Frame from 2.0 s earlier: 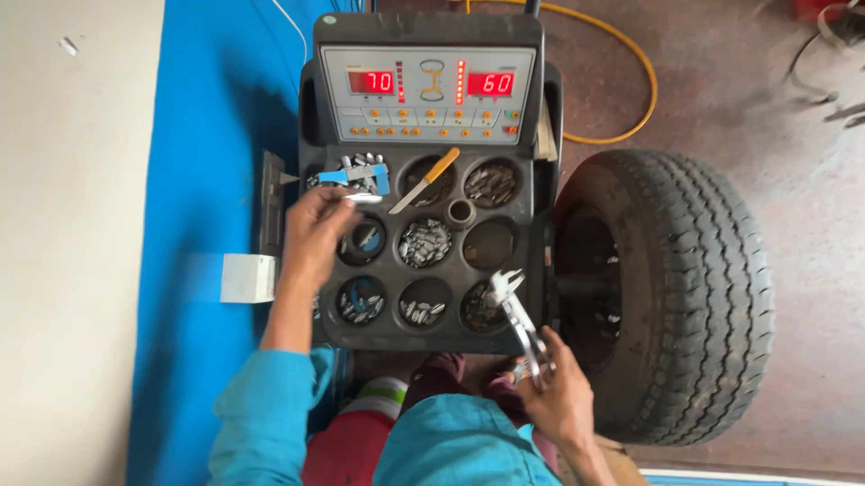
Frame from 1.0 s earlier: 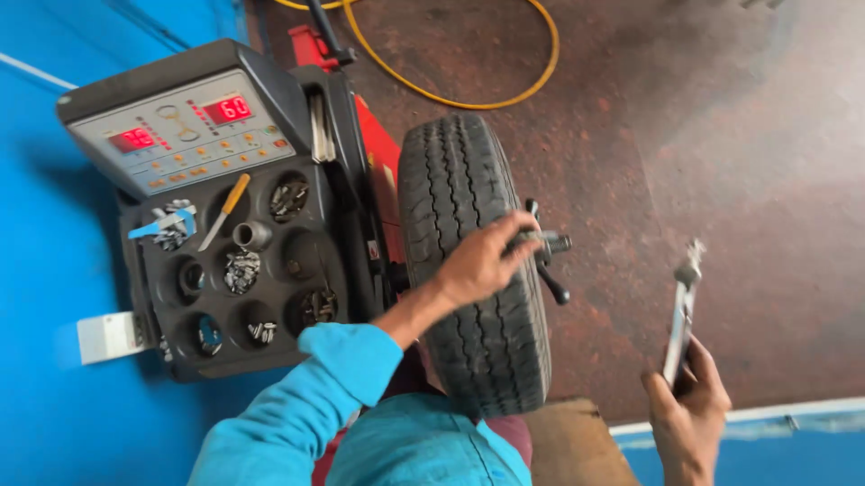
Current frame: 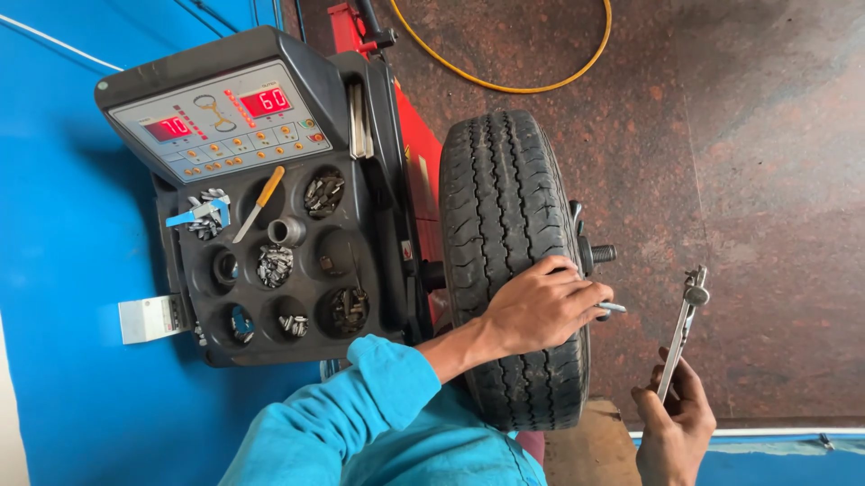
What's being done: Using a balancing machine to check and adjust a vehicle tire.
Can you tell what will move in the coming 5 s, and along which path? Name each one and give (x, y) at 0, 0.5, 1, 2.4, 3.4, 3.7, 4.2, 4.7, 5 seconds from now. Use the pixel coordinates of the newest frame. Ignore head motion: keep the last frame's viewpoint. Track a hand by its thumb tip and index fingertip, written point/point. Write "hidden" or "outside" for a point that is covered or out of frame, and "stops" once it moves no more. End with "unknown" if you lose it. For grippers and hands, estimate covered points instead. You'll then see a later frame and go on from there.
car wheel with black tire: (515, 270) (520, 283) (499, 298) stops
metal wheel weight hammer pliers: (684, 335) (653, 366) (655, 376) (826, 364) (606, 335) (841, 369) (638, 311) (573, 336) (594, 326)
long silver wheel weight: (611, 306) (602, 326) (562, 292) (555, 306) (549, 303) (551, 304) stops
left hand: (602, 318)/(604, 298) (574, 319)/(582, 307) (532, 279)/(535, 272) (531, 284)/(535, 271) (528, 282)/(528, 271) (527, 281)/(527, 268) (535, 280)/(536, 267) (532, 273)/(535, 261) (533, 271)/(537, 260)
right hand: (639, 392)/(663, 353) (610, 419)/(632, 382) (612, 426)/(637, 398) (706, 373)/(703, 371) (647, 384)/(660, 339) (769, 364)/(804, 374) (667, 379)/(667, 344) (569, 414)/(581, 345) (638, 377)/(643, 370)

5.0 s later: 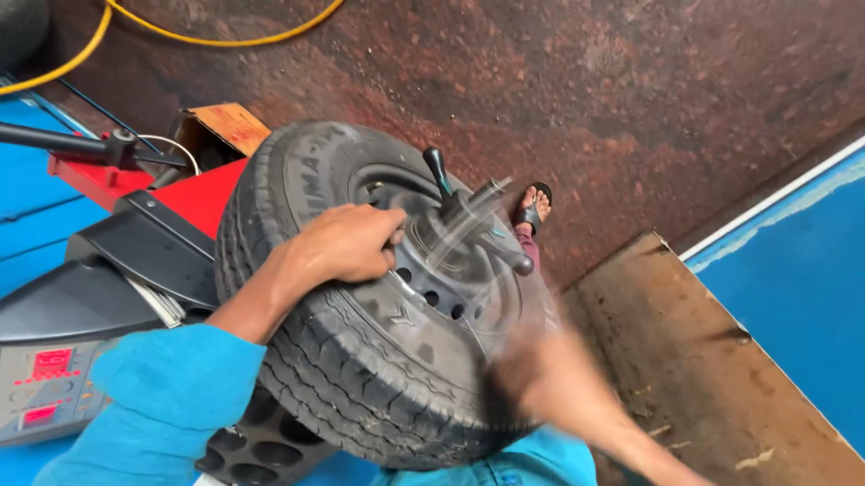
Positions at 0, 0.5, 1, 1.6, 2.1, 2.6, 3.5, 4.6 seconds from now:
metal wheel weight hammer pliers: (489, 263) (500, 247) (458, 292) (456, 304) (570, 153) (463, 242) (274, 398) (344, 349)
left hand: (385, 252)/(389, 232) (382, 250)/(389, 235) (357, 222)/(365, 204) (371, 259)/(384, 259) (335, 247)/(343, 224) (294, 442)/(284, 427) (284, 374)/(279, 363) (256, 400)/(248, 399)
right hand: (561, 294)/(564, 283) (501, 344)/(491, 292) (480, 356)/(467, 289) (500, 337)/(500, 268) (554, 245)/(586, 184) unknown

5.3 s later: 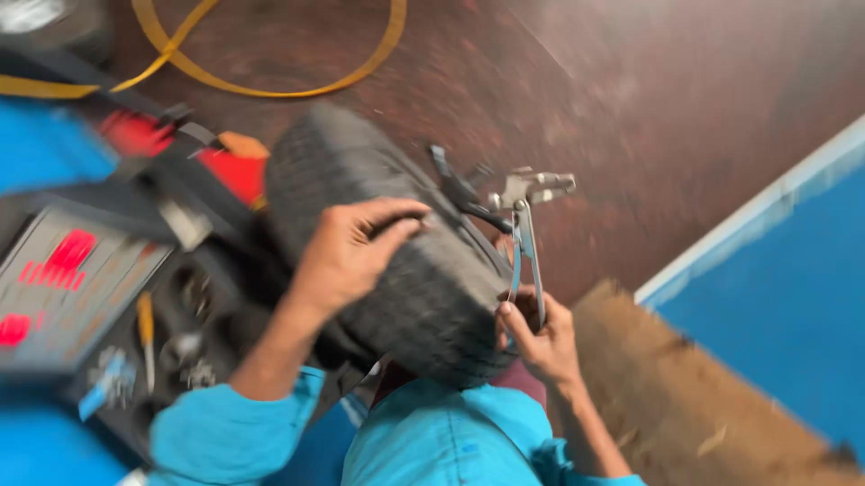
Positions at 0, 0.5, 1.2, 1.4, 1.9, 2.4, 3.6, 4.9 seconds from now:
car wheel with black tire: (389, 250) (389, 250) (389, 250) (389, 250) (389, 250) (389, 250) (457, 225) (447, 205)
metal wheel weight hammer pliers: (526, 236) (621, 224) (533, 233) (530, 227) (536, 234) (740, 141) (626, 135) (397, 141)
small gray wheel weight: (424, 221) (454, 247) (456, 255) (458, 257) (457, 262) (492, 237) hidden hidden
left hand: (411, 228)/(424, 213) (454, 243)/(459, 238) (452, 245)/(454, 230) (452, 246)/(451, 231) (452, 247)/(447, 230) (459, 204)/(452, 179) (413, 263)/(346, 251) (396, 266)/(363, 264)
right hand: (504, 307)/(501, 302) (602, 285)/(602, 284) (563, 278)/(547, 237) (552, 285)/(540, 243) (557, 289)/(549, 237) (640, 219)/(668, 187) (601, 200)/(643, 165) (429, 192)/(439, 154)

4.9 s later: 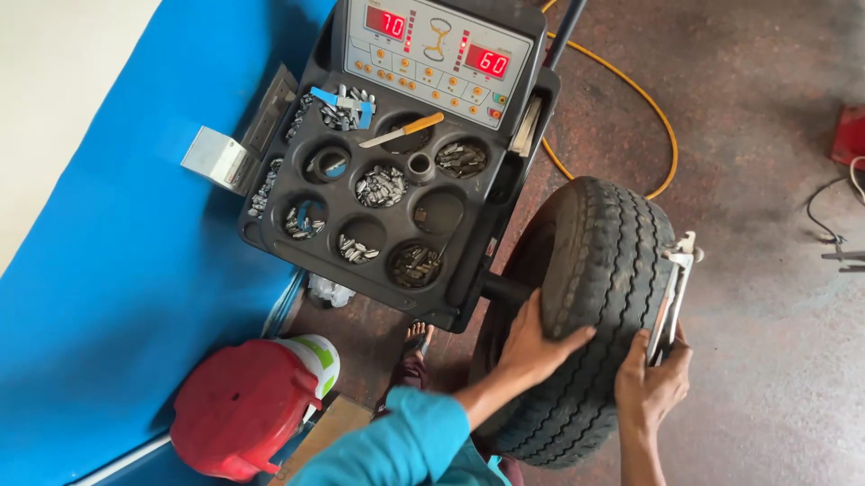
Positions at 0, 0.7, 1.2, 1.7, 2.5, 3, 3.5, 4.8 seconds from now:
car wheel with black tire: (578, 321) (572, 309) (565, 306) (568, 299) (553, 301) (549, 307) (551, 316) (567, 309)
metal wheel weight hammer pliers: (673, 294) (665, 273) (665, 279) (672, 256) (633, 224) (626, 223) (623, 220) (643, 201)
tarnished clip-on wheel weight: hidden hidden hidden hidden hidden hidden (444, 161) (520, 300)
left hand: (591, 335)/(532, 284) (587, 315)/(532, 281) (584, 313)/(534, 284) (586, 292)/(538, 279) (583, 259)/(530, 238) (476, 177)/(482, 173) (451, 178)/(451, 178) (518, 308)/(518, 306)
right hand: (644, 332)/(672, 329) (644, 312)/(677, 303) (648, 314)/(674, 312) (655, 304)/(681, 297) (626, 274)/(651, 266) (621, 269)/(643, 260) (620, 263)/(644, 257) (641, 257)/(669, 246)

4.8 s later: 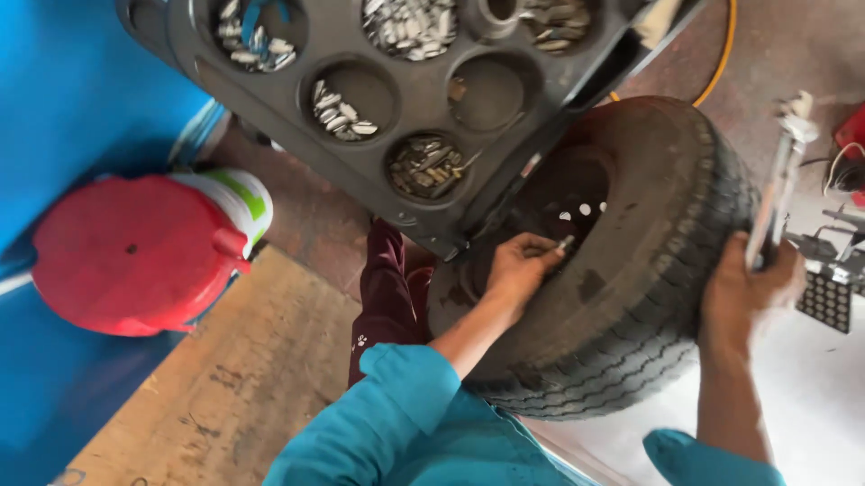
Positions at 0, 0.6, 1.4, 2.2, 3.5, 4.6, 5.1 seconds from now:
car wheel with black tire: (595, 259) (595, 259) (613, 249) stops
metal wheel weight hammer pliers: (780, 182) (791, 201) (594, 211) (584, 217) (581, 285) (631, 304) (631, 318)
tarnished clip-on wheel weight: (565, 244) (575, 249) (581, 248) (582, 247) (602, 327) (676, 383) (684, 391)
left hand: (561, 254)/(557, 249) (566, 256)/(568, 254) (568, 256)/(569, 254) (573, 253)/(571, 242) (599, 329)/(596, 314) (667, 398)/(671, 382) (661, 395)/(677, 385)
right hand: (734, 248)/(770, 247) (745, 254)/(767, 252) (637, 264)/(631, 222) (626, 281)/(621, 235) (569, 379)/(563, 364) (587, 389)/(586, 336) (592, 436)/(573, 357)

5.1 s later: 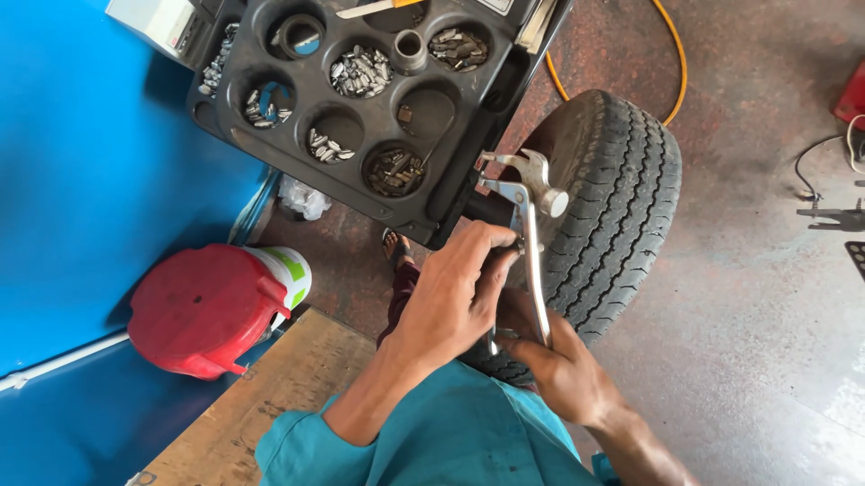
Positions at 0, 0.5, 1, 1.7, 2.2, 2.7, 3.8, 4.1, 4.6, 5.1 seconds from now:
metal wheel weight hammer pliers: (528, 243) (529, 254) (502, 251) (570, 288) (578, 288) (578, 277) (614, 198) (587, 189) (551, 161) (502, 200)
tarnished clip-on wheel weight: (519, 246) (521, 255) (490, 261) (561, 316) (572, 317) (578, 308) (515, 237) (528, 238) (522, 233) (515, 226)
left hand: (510, 257)/(507, 238) (512, 267)/(510, 249) (534, 312)/(528, 290) (601, 392)/(608, 407) (617, 382)/(594, 406) (618, 368)/(613, 382) (507, 242)/(508, 244) (524, 244)/(524, 245) (513, 241)/(518, 239) (503, 244)/(511, 234)
right hand: (514, 343)/(500, 292) (508, 350)/(491, 318) (510, 357)/(484, 321) (528, 399)/(498, 358) (534, 399)/(496, 381) (549, 387)/(507, 366) (589, 281)/(583, 230) (575, 270)/(565, 219) (542, 233)/(549, 176) (565, 224)/(521, 192)

